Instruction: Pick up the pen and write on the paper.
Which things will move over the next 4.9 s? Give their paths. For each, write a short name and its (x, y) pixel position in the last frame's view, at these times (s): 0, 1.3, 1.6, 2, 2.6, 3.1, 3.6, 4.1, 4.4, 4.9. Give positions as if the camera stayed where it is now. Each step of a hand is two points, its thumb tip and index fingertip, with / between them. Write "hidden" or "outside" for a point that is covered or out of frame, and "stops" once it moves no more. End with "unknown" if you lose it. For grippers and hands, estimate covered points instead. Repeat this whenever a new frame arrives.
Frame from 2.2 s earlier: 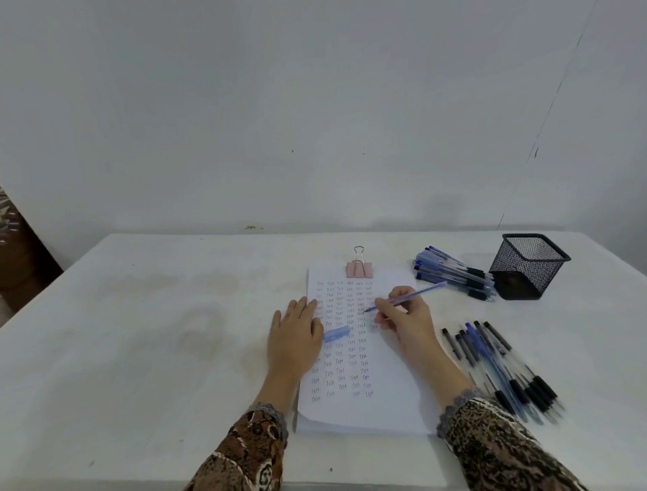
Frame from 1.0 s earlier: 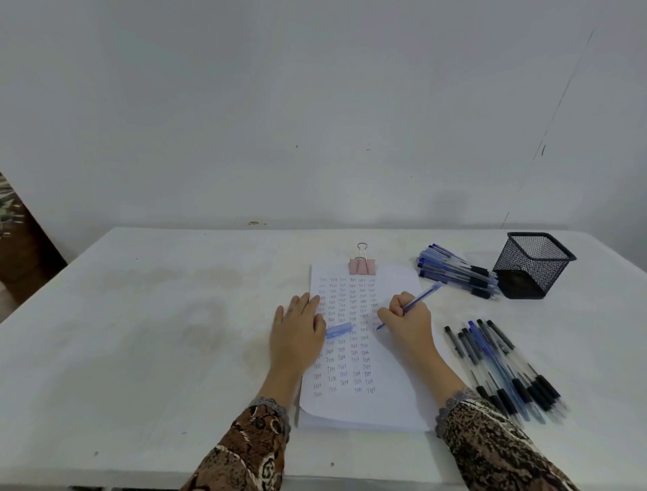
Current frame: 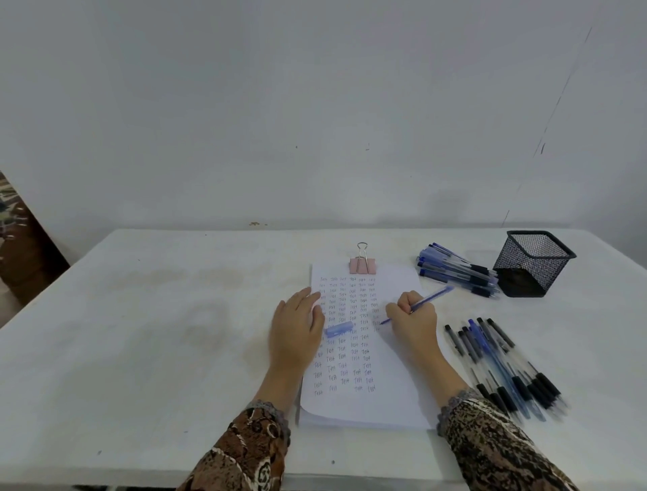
thin blue ballpoint pen: (416, 306) (386, 315) (381, 319) (378, 323) (380, 321) (405, 324) (502, 347) hidden hidden hidden
translucent blue pen cap: (339, 329) (336, 327) (338, 328) (343, 326) (348, 320) (378, 303) (485, 321) hidden hidden hidden
left hand: (318, 303)/(319, 290) (345, 327)/(347, 314) (344, 328)/(347, 317) (341, 327)/(347, 324) (338, 318)/(346, 317) (322, 313)/(311, 283) (320, 316)/(316, 296) (320, 317)/(316, 299) (321, 315)/(315, 294) (320, 315)/(315, 293)
right hand: (391, 312)/(408, 313) (372, 309)/(380, 316) (367, 321)/(380, 319) (363, 327)/(369, 324) (357, 331)/(362, 318) (394, 310)/(391, 318) (514, 347)/(518, 350) (466, 292)/(452, 286) (473, 276)/(466, 261) (458, 267)/(457, 258)

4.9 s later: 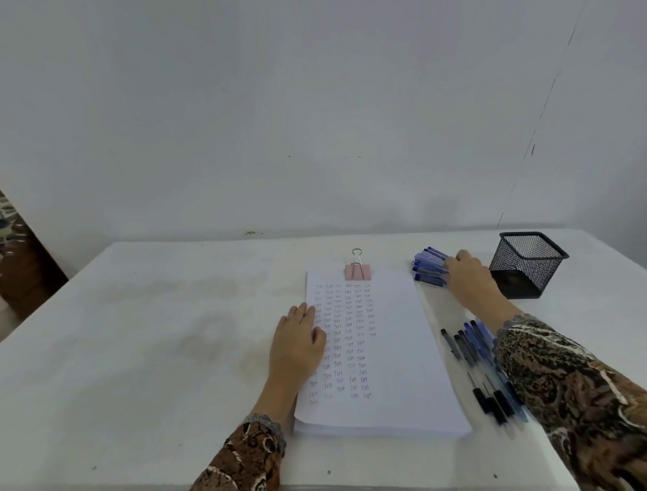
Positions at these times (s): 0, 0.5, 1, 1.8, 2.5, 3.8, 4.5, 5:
pale blue ballpoint pen: (454, 263) (446, 256) (384, 335) (380, 281) (414, 312) (400, 312) (411, 301) (398, 324)
translucent blue pen cap: hidden (426, 241) (343, 334) (334, 349) (334, 349) (334, 349) (334, 350) (341, 340)
left hand: (316, 323)/(310, 301) (315, 323)/(311, 300) (314, 321)/(310, 300) (309, 318)/(309, 298) (307, 328)/(303, 303) (307, 333)/(304, 305) (339, 353)/(338, 340) (343, 340)/(346, 331)
right hand: (452, 271)/(452, 261) (445, 258)/(442, 244) (346, 329)/(347, 334) (385, 264)/(387, 268) (386, 326)/(403, 325) (378, 326)/(395, 326) (397, 297)/(393, 300) (378, 326)/(392, 326)

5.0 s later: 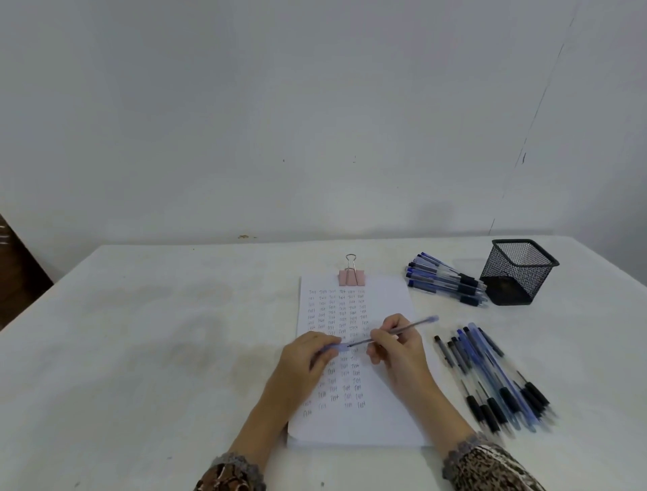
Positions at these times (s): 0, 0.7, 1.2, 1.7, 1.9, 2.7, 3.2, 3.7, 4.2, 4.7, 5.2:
pale blue ballpoint pen: (392, 331) (373, 341) (366, 359) (487, 348) (472, 360) hidden hidden hidden hidden hidden hidden
translucent blue pen cap: (335, 347) (338, 348) (334, 344) (468, 323) (454, 334) hidden hidden hidden hidden hidden hidden
black retractable pen: hidden hidden hidden hidden hidden hidden (434, 263) (399, 327) (408, 319) (401, 329) (401, 327)
left hand: (337, 348)/(340, 338) (330, 346)/(337, 343) (327, 342)/(334, 321) (304, 345)/(300, 334) (304, 344)/(300, 332) (304, 346)/(301, 334) (304, 344)/(300, 332) (304, 343)/(301, 329) (305, 344)/(301, 320) stops
right hand: (372, 333)/(386, 334) (355, 344)/(360, 344) (348, 348)/(342, 348) (468, 322)/(482, 345) (464, 358)/(471, 352) (446, 280)/(442, 273) (426, 250)/(414, 254) (442, 306)/(416, 331) (377, 315)/(386, 315) (376, 339)/(398, 337) (377, 338)/(396, 339)

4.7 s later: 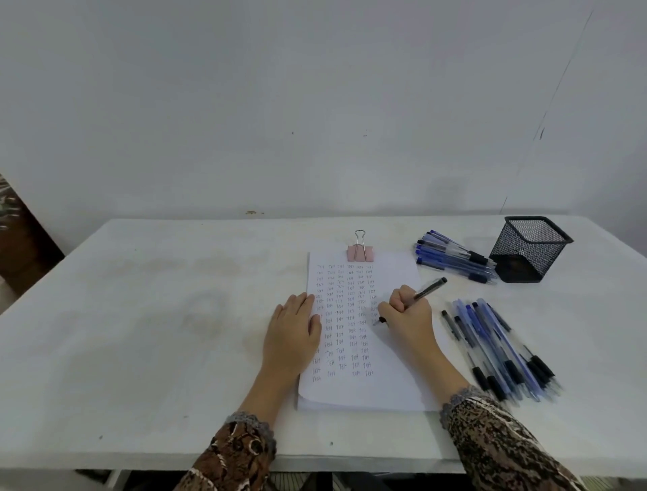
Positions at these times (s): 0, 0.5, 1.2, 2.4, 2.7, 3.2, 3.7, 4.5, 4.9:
black retractable pen: (410, 302) (410, 300) (413, 301) (406, 304) (498, 298) hidden hidden hidden hidden
clear retractable pen with black grip: hidden hidden hidden hidden hidden hidden hidden (424, 270) (412, 298)
left hand: (314, 310)/(310, 289) (316, 311)/(311, 292) (317, 312)/(310, 291) (316, 314)/(309, 293) (315, 314)/(309, 294) (316, 315)/(309, 292) (317, 315)/(310, 293) (313, 315)/(310, 304) (314, 316)/(311, 303)
right hand: (384, 312)/(407, 309) (385, 311)/(405, 311) (388, 311)/(407, 311) (402, 286)/(391, 286) (488, 290)/(491, 282) (492, 286)/(493, 290) (443, 269)/(440, 264) (467, 235)/(440, 264) (438, 266)/(425, 280)

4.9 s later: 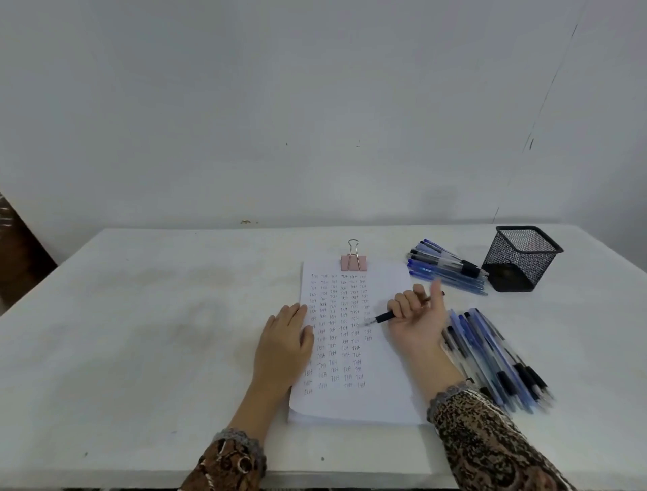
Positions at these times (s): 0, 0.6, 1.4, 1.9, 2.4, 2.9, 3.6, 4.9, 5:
clear retractable pen with black grip: (404, 309) (401, 305) (401, 317) (401, 318) (402, 315) (415, 309) (389, 316) (476, 341) (476, 341)
left hand: (307, 327)/(304, 314) (306, 321)/(303, 298) stops
right hand: (430, 276)/(417, 290) (375, 310)/(387, 304) (374, 330)/(395, 330) (377, 331)/(398, 330) (379, 328)/(399, 327) (401, 290)/(404, 308) (388, 301)/(379, 301) (445, 278)/(439, 278) (444, 277)/(439, 279)

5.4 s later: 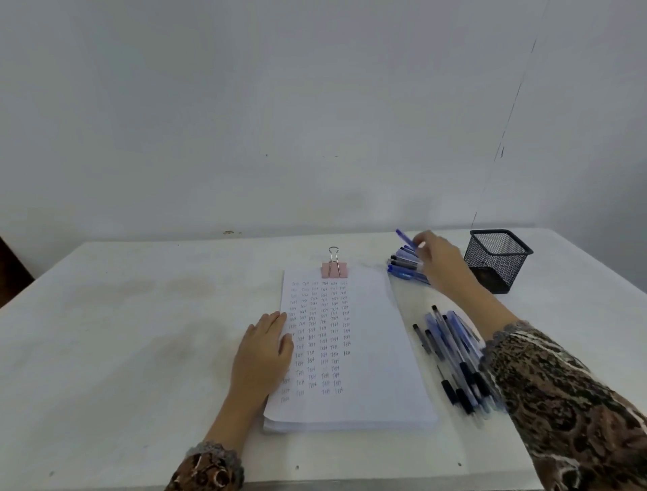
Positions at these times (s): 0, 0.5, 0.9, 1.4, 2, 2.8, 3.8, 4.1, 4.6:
blue retractable pen: (423, 252) (384, 317) (384, 319) (381, 323) (377, 330) (384, 328) (395, 323) (370, 328) (389, 313)
right hand: (420, 246)/(414, 246) (421, 296)/(398, 323) (397, 284)/(383, 291) (352, 333)/(368, 330) (353, 342)/(370, 342) (359, 337)/(376, 342) (406, 297)/(388, 312) (380, 303)/(358, 301) (385, 295)/(371, 295)

